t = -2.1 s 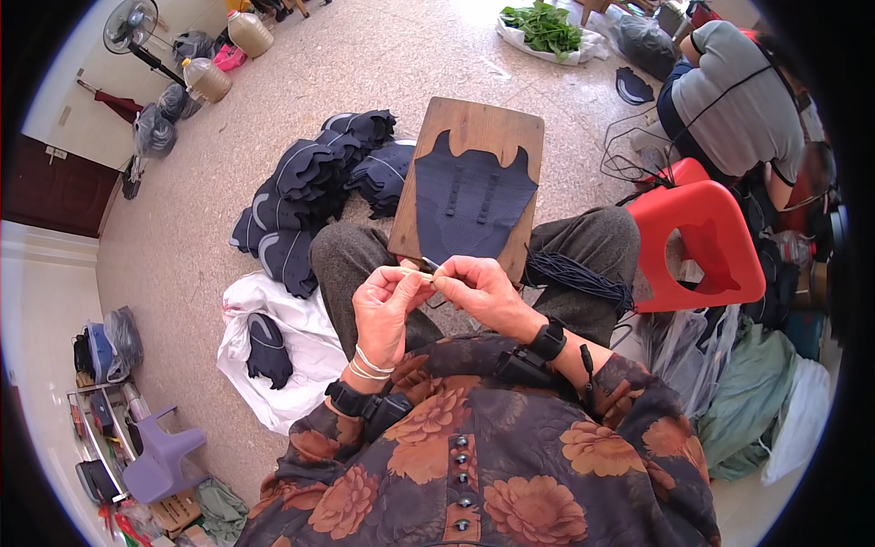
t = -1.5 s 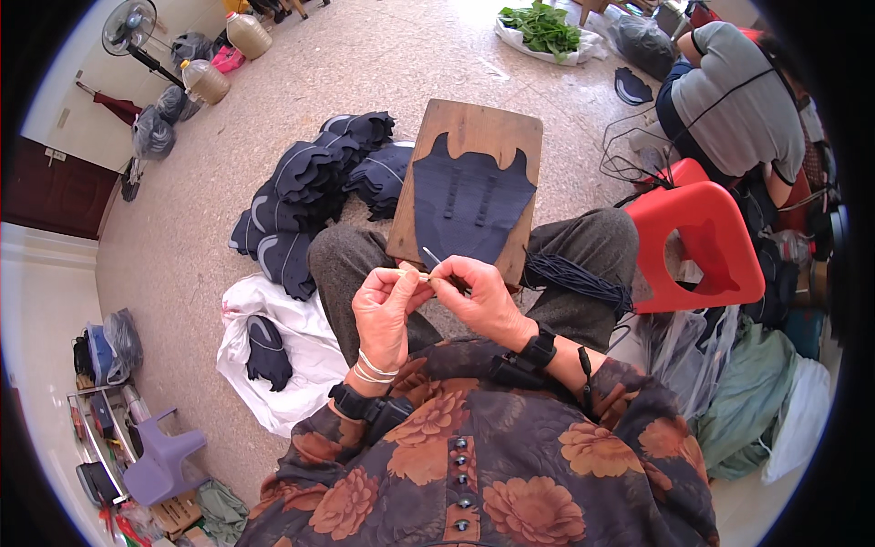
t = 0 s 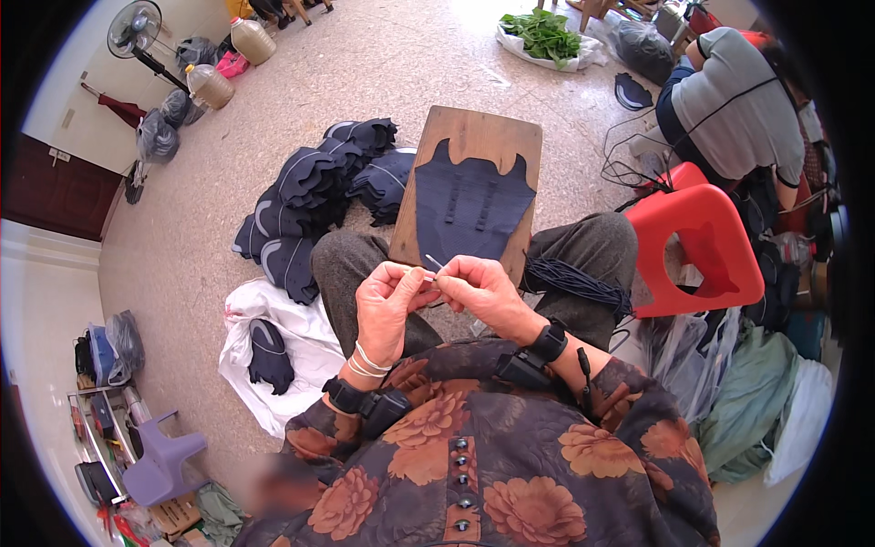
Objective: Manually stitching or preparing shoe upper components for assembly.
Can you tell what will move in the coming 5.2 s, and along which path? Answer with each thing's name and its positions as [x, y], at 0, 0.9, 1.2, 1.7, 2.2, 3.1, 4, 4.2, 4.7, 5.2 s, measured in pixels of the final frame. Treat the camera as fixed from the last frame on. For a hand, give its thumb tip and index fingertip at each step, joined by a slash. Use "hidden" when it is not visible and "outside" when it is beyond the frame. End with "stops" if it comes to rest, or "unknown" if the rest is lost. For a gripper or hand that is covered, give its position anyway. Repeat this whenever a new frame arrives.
metal lacing needle: [433, 261] [438, 251] [431, 263] [433, 262] [441, 256] [433, 265] [493, 220] [496, 218] [511, 230] [497, 240]
thin dark cord: [436, 304] [434, 309] [434, 310] [439, 315] [432, 308] hidden hidden hidden hidden [490, 298]
left hand: [415, 269]/[419, 275] [415, 266]/[416, 275] [416, 271]/[418, 276] [419, 271]/[422, 276] [410, 271]/[412, 273] [421, 292]/[419, 296] [479, 248]/[479, 247] [481, 247]/[481, 247] [496, 252]/[499, 255] [464, 245]/[464, 246]
right hand: [440, 278]/[437, 286] [444, 281]/[445, 279] [438, 285]/[441, 291] [439, 281]/[437, 287] [443, 276]/[438, 284] [434, 293]/[434, 292] [496, 250]/[501, 248] [499, 248]/[504, 246] [512, 257]/[510, 262] [496, 267]/[491, 270]

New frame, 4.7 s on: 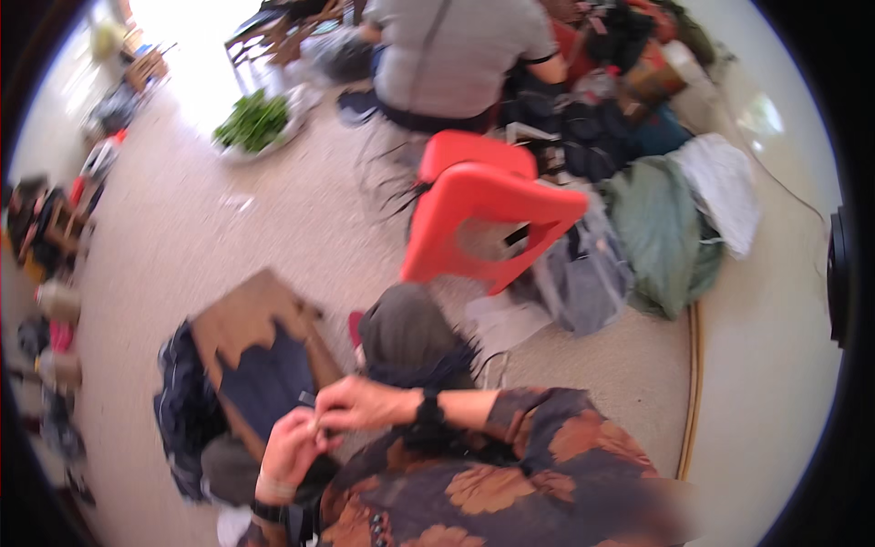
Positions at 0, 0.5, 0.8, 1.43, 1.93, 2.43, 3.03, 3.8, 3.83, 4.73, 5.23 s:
metal lacing needle: [308, 398] [301, 424] [295, 435] [299, 430] [293, 427] [293, 431] stops
left hand: [313, 422]/[319, 418] [285, 446]/[286, 443] [284, 454]/[290, 452] [288, 451]/[291, 453] [285, 447]/[284, 450] [282, 448]/[282, 449] [308, 450]/[307, 447] [303, 452]/[307, 449] [303, 453]/[308, 450] [288, 447]/[289, 446] [286, 446]/[289, 448]
right hand: [324, 420]/[329, 419] [317, 445]/[318, 444] [311, 455]/[312, 453] [314, 449]/[320, 452] stops

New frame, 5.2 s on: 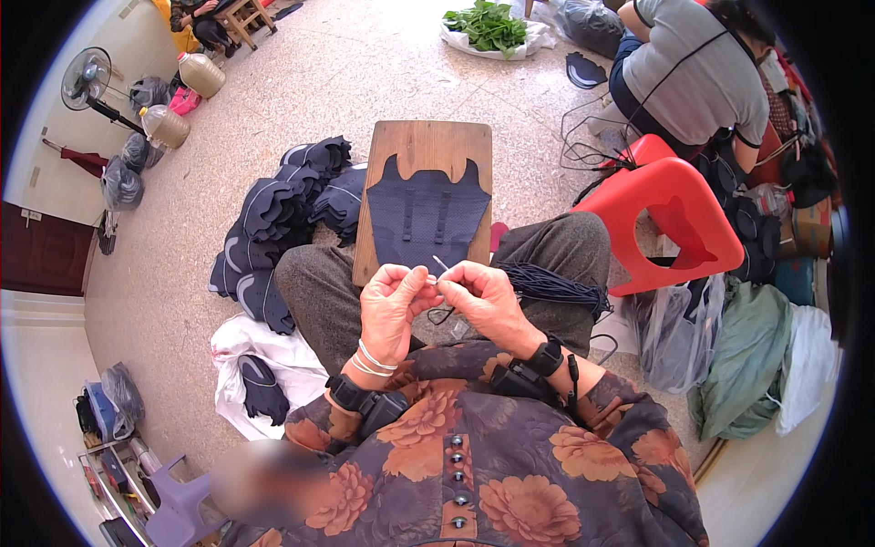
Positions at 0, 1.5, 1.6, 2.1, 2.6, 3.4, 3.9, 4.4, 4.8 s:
metal lacing needle: [442, 264] [433, 274] [433, 272] [448, 257] [472, 241] [648, 192] [494, 238] [480, 258] [470, 273]
thin dark cord: [439, 317] [449, 326] [449, 326] [447, 324] [451, 286] [522, 278] [484, 281] [485, 304] [486, 320]
left hand: [418, 269]/[415, 274] [429, 274]/[418, 273] [429, 274]/[418, 273] [424, 266]/[416, 271] [416, 276]/[411, 278] [369, 333]/[364, 334] [479, 284]/[470, 285] [471, 304]/[464, 305] [474, 320]/[463, 316]
right hand: [443, 283]/[441, 290] [443, 282]/[440, 294] [442, 283]/[439, 295] [446, 284]/[438, 283] [478, 256]/[464, 259] [633, 209]/[629, 199] [493, 270]/[485, 270] [543, 258]/[539, 251] [481, 304]/[478, 302]

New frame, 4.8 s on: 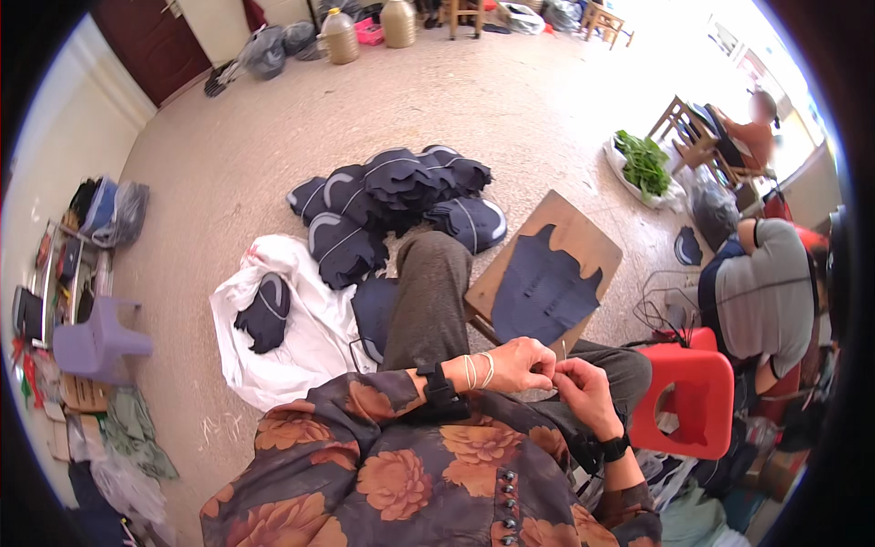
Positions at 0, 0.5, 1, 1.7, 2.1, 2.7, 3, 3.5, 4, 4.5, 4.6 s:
metal lacing needle: [563, 350] [553, 357] [560, 350] [551, 342] [555, 323] [550, 323] [542, 322] [549, 324] stops
thin dark cord: [554, 391] [544, 398] [543, 381] [535, 373] [535, 356] [537, 349] [528, 353] [528, 355] [526, 361] [533, 366] [534, 364]
left hand: [548, 385]/[541, 377] [540, 392]/[536, 386] [547, 370]/[546, 366] [539, 356]/[539, 359] [538, 340]/[539, 342] [539, 330]/[529, 326] [537, 325]/[529, 323] [528, 325]/[529, 325] [517, 329]/[519, 329] [535, 318]/[533, 321] [538, 322]/[537, 326]
right hand: [557, 377]/[553, 374] [550, 382]/[550, 379] [553, 373]/[550, 371] [545, 365]/[543, 365] [545, 348]/[547, 347] [543, 345]/[541, 348] [536, 341]/[533, 345] [542, 341]/[539, 345] [541, 342]/[539, 347] [551, 337]/[550, 340] [548, 338]/[546, 341]

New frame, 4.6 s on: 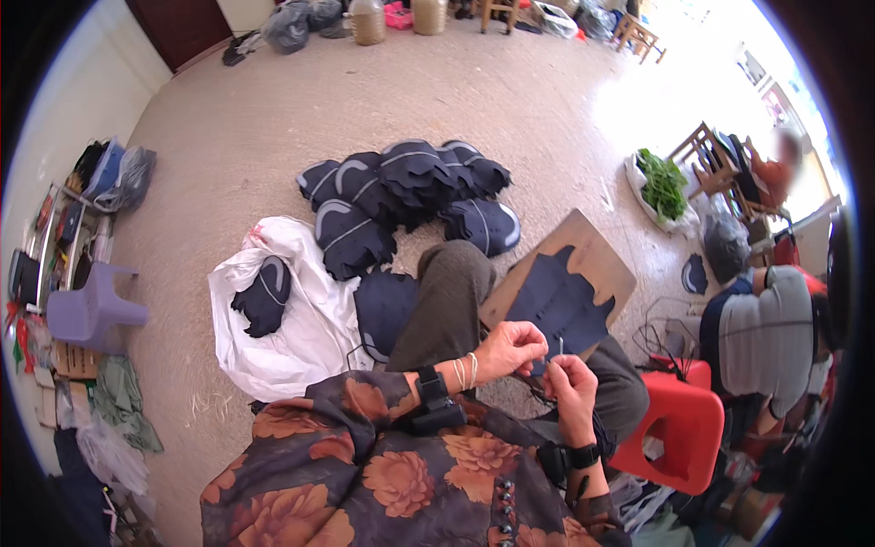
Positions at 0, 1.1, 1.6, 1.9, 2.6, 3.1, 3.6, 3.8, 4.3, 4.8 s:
thin dark cord: [536, 387] [544, 358] [542, 357] [540, 357] [535, 375] [534, 391] [536, 390] [538, 390] [543, 388] [550, 390]

